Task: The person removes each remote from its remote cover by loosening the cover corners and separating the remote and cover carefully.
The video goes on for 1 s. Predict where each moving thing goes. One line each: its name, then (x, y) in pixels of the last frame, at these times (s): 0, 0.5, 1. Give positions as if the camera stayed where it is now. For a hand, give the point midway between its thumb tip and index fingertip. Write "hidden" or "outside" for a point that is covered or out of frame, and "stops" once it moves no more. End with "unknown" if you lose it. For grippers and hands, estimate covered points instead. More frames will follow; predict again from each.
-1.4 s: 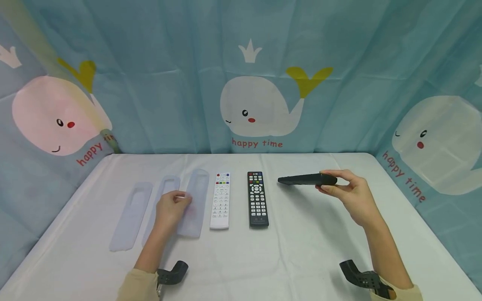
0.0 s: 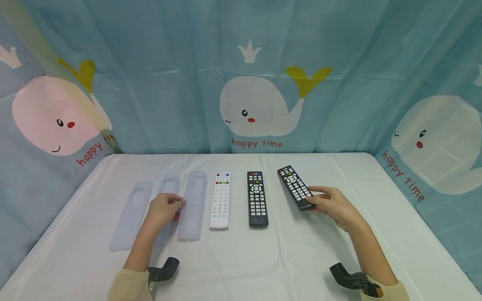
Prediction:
right hand: (305, 195) (302, 204) (299, 209)

